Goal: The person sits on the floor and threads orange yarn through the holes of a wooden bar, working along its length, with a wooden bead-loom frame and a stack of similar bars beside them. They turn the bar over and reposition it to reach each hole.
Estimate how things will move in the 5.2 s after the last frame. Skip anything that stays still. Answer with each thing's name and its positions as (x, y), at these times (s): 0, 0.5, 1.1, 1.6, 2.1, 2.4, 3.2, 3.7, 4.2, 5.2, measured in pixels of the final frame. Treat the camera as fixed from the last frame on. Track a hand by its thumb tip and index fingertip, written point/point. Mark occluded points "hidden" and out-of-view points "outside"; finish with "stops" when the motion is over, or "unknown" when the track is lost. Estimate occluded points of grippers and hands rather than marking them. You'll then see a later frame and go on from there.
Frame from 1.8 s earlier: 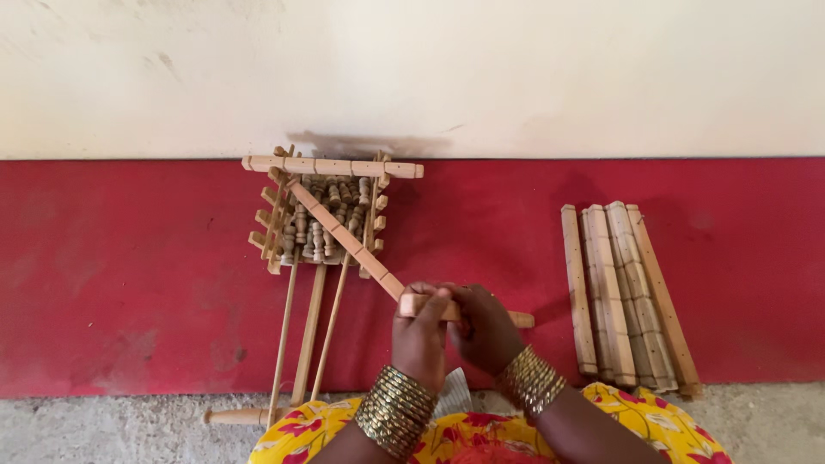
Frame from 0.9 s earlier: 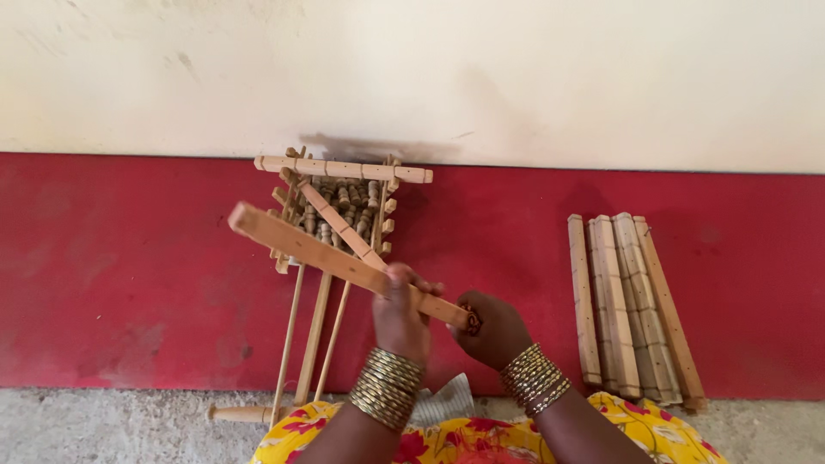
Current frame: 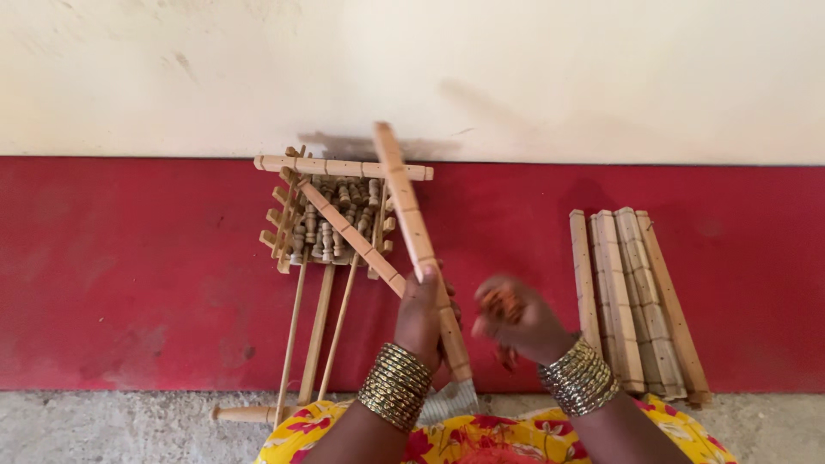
grooved wooden bar with holes: (421, 251) (421, 247) (479, 305) (500, 322) (465, 301) (495, 326) (440, 290) (419, 289) (451, 288) (468, 293)
orange yarn bundle: (501, 309) (424, 337) (474, 296) (520, 307) (448, 333) (489, 284) (466, 284) (485, 320) hidden hidden
left hand: (429, 263)/(444, 268) (409, 265)/(439, 289) (462, 311)/(484, 338) (485, 305)/(513, 319) (419, 288)/(462, 300) (442, 287)/(508, 313) (447, 284)/(455, 279) (343, 251)/(360, 252) (431, 268)/(453, 266) (445, 270)/(468, 266)
right hand: (479, 321)/(478, 305) (427, 377)/(414, 329) (470, 304)/(472, 259) (538, 293)/(517, 291) (479, 360)/(448, 336) (510, 284)/(489, 279) (472, 304)/(466, 279) (477, 328)/(477, 312) (467, 312)/(455, 292) (462, 313)/(460, 301)

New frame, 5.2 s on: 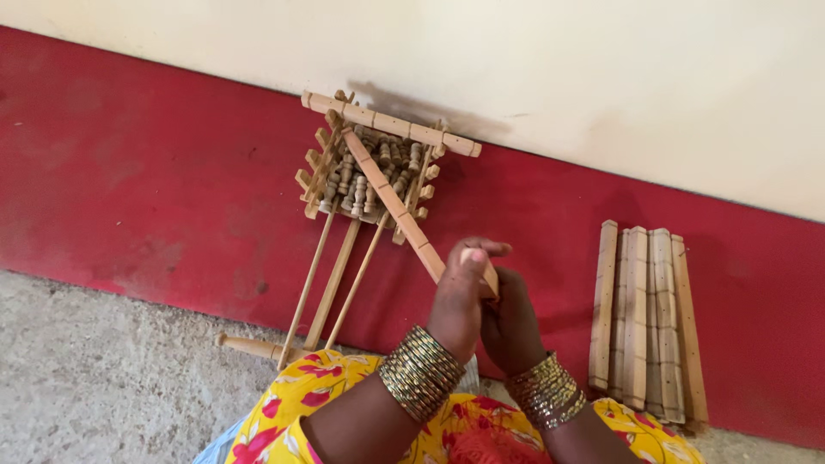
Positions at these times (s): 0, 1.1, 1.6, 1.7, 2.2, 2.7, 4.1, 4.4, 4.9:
grooved wooden bar with holes: (487, 278) (416, 202) (478, 225) (494, 248) (529, 316) (485, 279) (518, 340) (487, 316) (509, 348)
orange yarn bundle: hidden (480, 319) (524, 308) (533, 285) (533, 274) (473, 291) (581, 256) (487, 264) (564, 259)
left hand: (475, 250)/(497, 251) (419, 217)/(443, 216) (479, 242)/(491, 250) (488, 255)/(503, 265) (525, 297)/(528, 334) (443, 252)/(489, 285) (516, 377)/(521, 346) (496, 319)/(504, 304) (497, 365)/(515, 327)
right hand: (474, 297)/(474, 284) (458, 326)/(462, 317) (527, 283)/(514, 288) (544, 274)/(535, 268) (545, 270)/(527, 269) (470, 311)/(463, 293) (604, 256)/(611, 240) (499, 267)/(485, 268) (588, 260)/(587, 240)

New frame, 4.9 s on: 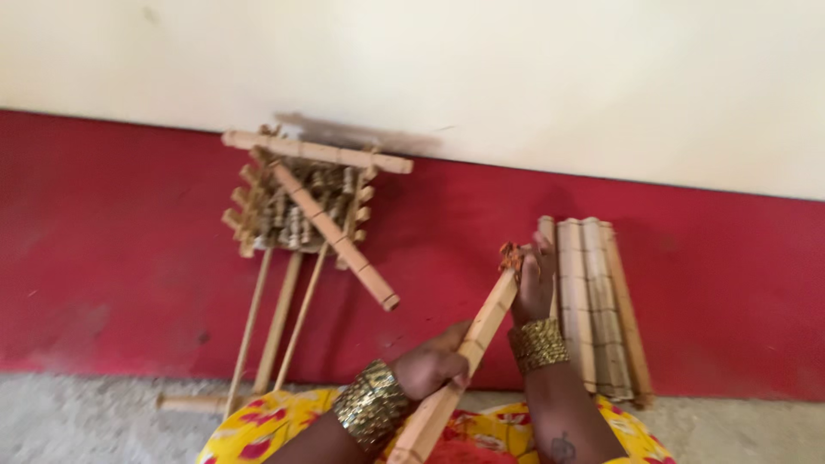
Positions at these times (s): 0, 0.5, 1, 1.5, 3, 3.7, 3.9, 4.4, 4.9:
grooved wooden bar with holes: (469, 354) (430, 329) (367, 241) (458, 233) (563, 295) stops
grooved wooden bar with holes: (335, 236) (335, 236) (335, 236) (335, 236) (335, 236) (315, 223) (327, 221) (428, 247) (464, 295)
orange yarn bundle: (512, 258) (439, 271) (404, 326) (475, 294) (533, 274) (388, 256) (405, 244) (479, 305) (496, 317)
left hand: (461, 373)/(476, 331) (439, 291)/(452, 306) (366, 242)/(379, 241) (461, 308)/(456, 275) (535, 324)/(535, 300) (399, 246)/(398, 248) (409, 243)/(424, 248) (460, 267)/(473, 252) (450, 301)/(471, 309)
right hand: (533, 255)/(530, 236) (445, 269)/(429, 266) (393, 346)/(403, 295) (473, 311)/(472, 281) (520, 280)/(528, 270) (369, 241)/(361, 234) (408, 237)/(397, 243) (487, 328)/(481, 293) (526, 304)/(515, 291)

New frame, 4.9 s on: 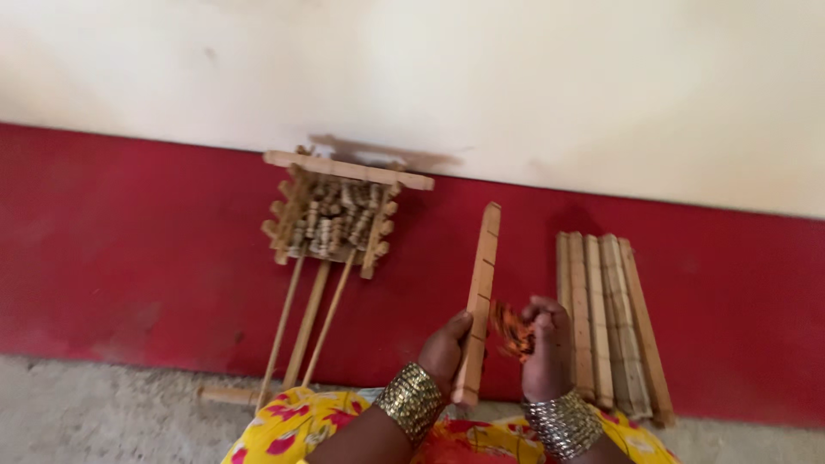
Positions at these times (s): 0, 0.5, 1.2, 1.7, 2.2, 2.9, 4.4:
grooved wooden bar with holes: (480, 303) (484, 320) (459, 322) (486, 331) (476, 335) (458, 346) (442, 318)
orange yarn bundle: (513, 330) (451, 326) (420, 369) (482, 306) (440, 343) hidden hidden
left hand: (468, 313)/(489, 321) (453, 330)/(475, 350) (442, 313)/(451, 338) (452, 337)/(477, 349) (444, 335)/(464, 349) (436, 334)/(456, 348) (388, 297)/(432, 297)
right hand: (543, 317)/(532, 305) (479, 344)/(462, 337) (450, 408)/(429, 397) (497, 305)/(487, 301) (440, 333)/(437, 348) (465, 316)/(448, 329) (472, 297)/(466, 308)

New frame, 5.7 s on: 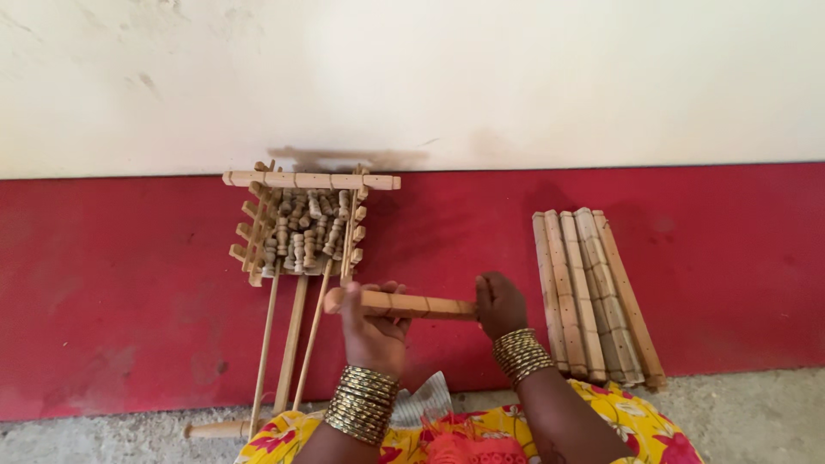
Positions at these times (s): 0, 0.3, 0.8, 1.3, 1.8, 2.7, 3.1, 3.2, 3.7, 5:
grooved wooden bar with holes: (410, 305) (439, 316) (426, 304) (449, 304) (447, 302) (454, 329) (453, 323) (452, 322) (457, 315) (433, 312)
orange yarn bundle: hidden hidden (458, 325) hidden hidden hidden hidden hidden (448, 321) (445, 313)
left hand: (355, 286)/(374, 289) (419, 309)/(425, 283) (369, 283)/(406, 267) (373, 285)/(427, 279) (405, 285)/(421, 281) (414, 327)/(415, 311) (408, 315)/(433, 309) (409, 312)/(434, 309) (414, 311)/(433, 295) (356, 285)/(361, 293)
right hand: (478, 273)/(479, 281) (439, 302)/(441, 297) (461, 282)/(452, 290) (390, 268)/(383, 277) (492, 276)/(486, 297) (448, 290)/(451, 297) (418, 326)/(404, 315) (419, 316)/(412, 316) (449, 327)/(437, 299) (453, 296)/(439, 304)

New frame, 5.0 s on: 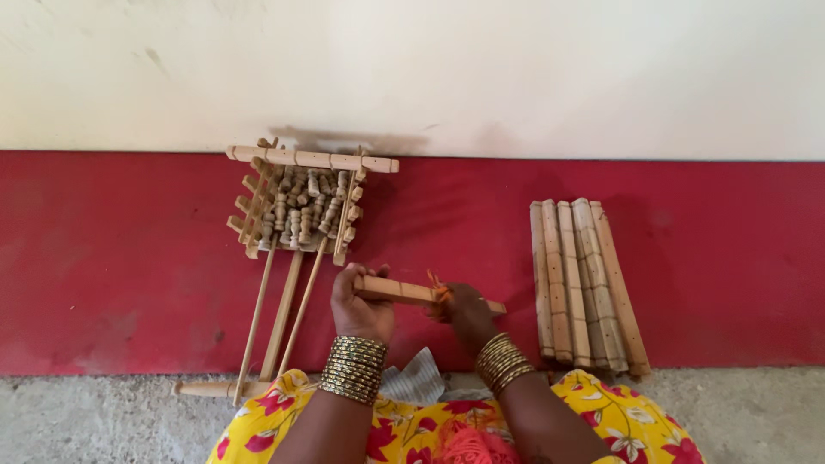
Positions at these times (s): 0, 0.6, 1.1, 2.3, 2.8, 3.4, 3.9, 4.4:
grooved wooden bar with holes: (425, 295) (427, 308) (433, 300) (347, 267) (364, 276) (451, 336) (419, 301) (425, 302)
orange yarn bundle: (438, 298) (446, 308) (426, 293) (463, 297) (487, 282) (447, 280) (409, 318) (414, 322)
left hand: (351, 265)/(355, 273) (378, 296)/(384, 288) (409, 292)/(421, 276) (364, 269)/(398, 263) (347, 266)/(375, 262) (442, 302)/(464, 315) (396, 283)/(417, 282) (406, 281)/(423, 272)
right hand: (446, 281)/(433, 289) (455, 282)/(438, 293) (430, 294)/(422, 277) (457, 313)/(458, 282) (476, 289)/(477, 284) (448, 285)/(442, 255) (417, 336)/(397, 323) (431, 333)/(412, 312)

